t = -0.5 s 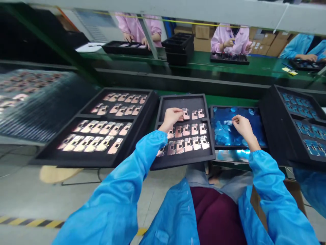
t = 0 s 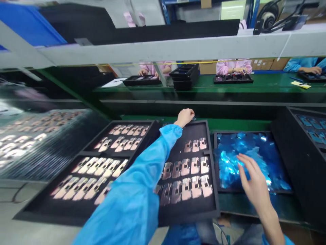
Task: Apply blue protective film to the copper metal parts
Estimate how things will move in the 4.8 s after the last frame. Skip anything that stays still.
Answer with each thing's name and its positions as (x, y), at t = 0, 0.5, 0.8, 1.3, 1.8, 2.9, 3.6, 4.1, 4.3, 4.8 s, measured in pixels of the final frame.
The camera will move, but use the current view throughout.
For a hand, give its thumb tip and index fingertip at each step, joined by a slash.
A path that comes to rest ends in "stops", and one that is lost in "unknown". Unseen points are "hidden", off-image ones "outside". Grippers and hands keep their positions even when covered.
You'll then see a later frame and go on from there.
copper metal part: (194, 118) (201, 112) (235, 155) (251, 201) (242, 213) (180, 145) stops
copper metal part: hidden hidden hidden hidden hidden hidden hidden (201, 133) (221, 166) (240, 205)
left hand: (194, 118)/(194, 118) (208, 116)/(204, 116) (235, 162)/(230, 155) (251, 208)/(248, 207) (241, 218)/(242, 200) (181, 147)/(178, 142) (180, 120)/(179, 116) (201, 138)/(199, 135) (220, 179)/(219, 171) (237, 206)/(239, 201)
right hand: (240, 167)/(236, 158) (240, 170)/(234, 163) (240, 163)/(242, 151) (258, 208)/(252, 199) (253, 214)/(244, 211) (246, 156)/(243, 148) (243, 173)/(239, 161) (221, 161)/(222, 149) (219, 171)/(221, 167) (247, 200)/(240, 198)

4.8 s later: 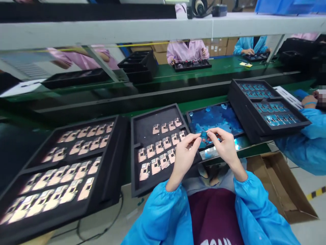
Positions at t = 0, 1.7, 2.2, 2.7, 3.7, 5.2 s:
copper metal part: (204, 137) (149, 133) hidden hidden (148, 132) (148, 132)
copper metal part: hidden hidden hidden (183, 97) (199, 139) (139, 133)
left hand: (202, 138)/(204, 137) (154, 125)/(157, 124) (176, 100)/(178, 100) (188, 95)/(183, 93) (199, 139)/(201, 139) (139, 132)/(139, 131)
right hand: (207, 132)/(205, 135) (211, 121)/(208, 114) (211, 130)/(207, 123) (214, 129)/(210, 122) (204, 131)/(201, 136) (212, 119)/(212, 112)

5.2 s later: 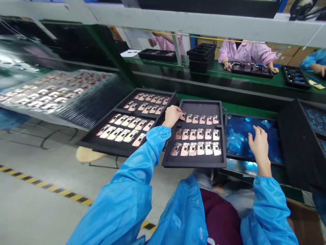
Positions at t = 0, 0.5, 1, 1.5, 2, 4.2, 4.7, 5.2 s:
copper metal part: hidden hidden (227, 109) (250, 122) (241, 144) (214, 111) stops
copper metal part: hidden hidden hidden hidden hidden hidden (200, 90) (230, 135)
left hand: (183, 116)/(183, 114) (191, 106)/(192, 105) (234, 111)/(233, 108) (255, 128)/(250, 126) (244, 150)/(245, 147) (197, 93)/(194, 92) (202, 93)/(200, 91) (232, 137)/(230, 136)
right hand: (250, 134)/(253, 126) (248, 137)/(248, 131) (256, 146)/(252, 152) (259, 134)/(264, 125) (251, 147)/(245, 151) (250, 135)/(250, 130) (243, 130)/(240, 125) (235, 131)/(233, 133)

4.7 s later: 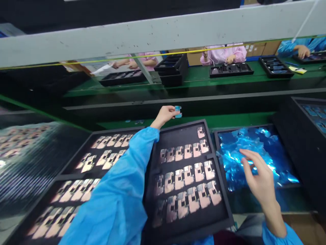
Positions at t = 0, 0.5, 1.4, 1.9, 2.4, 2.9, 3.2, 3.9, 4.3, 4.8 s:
copper metal part: (178, 112) (229, 187) (239, 205) (233, 199) (189, 135) (195, 133) stops
copper metal part: hidden hidden hidden hidden hidden hidden hidden (246, 152) (249, 199) (250, 213)
left hand: (181, 113)/(177, 113) (234, 195)/(229, 186) (241, 207)/(236, 190) (234, 205)/(231, 189) (190, 137)/(187, 134) (194, 125)/(193, 122) (214, 122)/(213, 117) (251, 161)/(242, 153) (252, 205)/(250, 205) (250, 215)/(248, 217)
right hand: (244, 160)/(238, 153) (236, 178)/(232, 177) (247, 201)/(240, 194) (248, 216)/(237, 216) (252, 162)/(247, 160) (256, 160)/(255, 149) (249, 162)/(246, 151) (248, 159)/(249, 150) (254, 197)/(252, 197) (253, 215)/(249, 207)

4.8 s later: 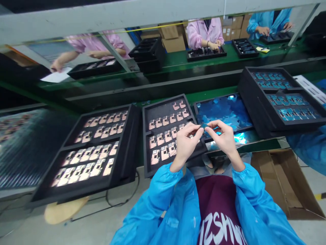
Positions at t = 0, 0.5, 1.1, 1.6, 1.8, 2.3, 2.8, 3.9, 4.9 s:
copper metal part: (204, 127) (203, 127) (174, 108) (169, 107) stops
copper metal part: hidden hidden hidden hidden hidden (173, 98) (165, 84) (204, 127) (183, 117)
left hand: (204, 129)/(204, 132) (203, 129)/(203, 126) (175, 110)/(175, 111) (172, 108)/(167, 108) (162, 100)/(162, 101) (175, 101)/(175, 98) (169, 86)/(166, 85) (204, 129)/(203, 126) (181, 119)/(178, 116)
right hand: (206, 128)/(206, 128) (207, 126)/(202, 123) (212, 126)/(208, 126) (220, 110)/(221, 104) (216, 114)/(216, 108) (211, 114)/(209, 110) (206, 115)/(202, 108) (207, 128)/(203, 124) (217, 121)/(215, 120)

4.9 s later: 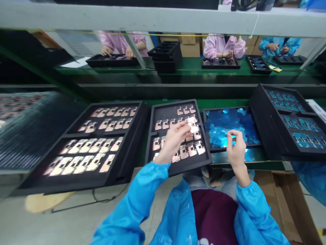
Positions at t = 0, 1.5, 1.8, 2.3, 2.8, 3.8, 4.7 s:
copper metal part: (193, 125) (173, 112) stops
copper metal part: hidden (186, 94) (206, 119) (210, 126) (214, 127) (166, 111) hidden
left hand: (192, 126)/(188, 123) (188, 94)/(186, 94) (209, 118)/(205, 118) (212, 125)/(209, 126) (216, 128)/(214, 125) (166, 110)/(164, 109) unknown
right hand: (229, 134)/(227, 133) (225, 113)/(225, 114) (215, 114)/(213, 110) (214, 122)/(212, 124) (218, 124)/(214, 122) (218, 116)/(216, 117) (220, 118)/(216, 112)

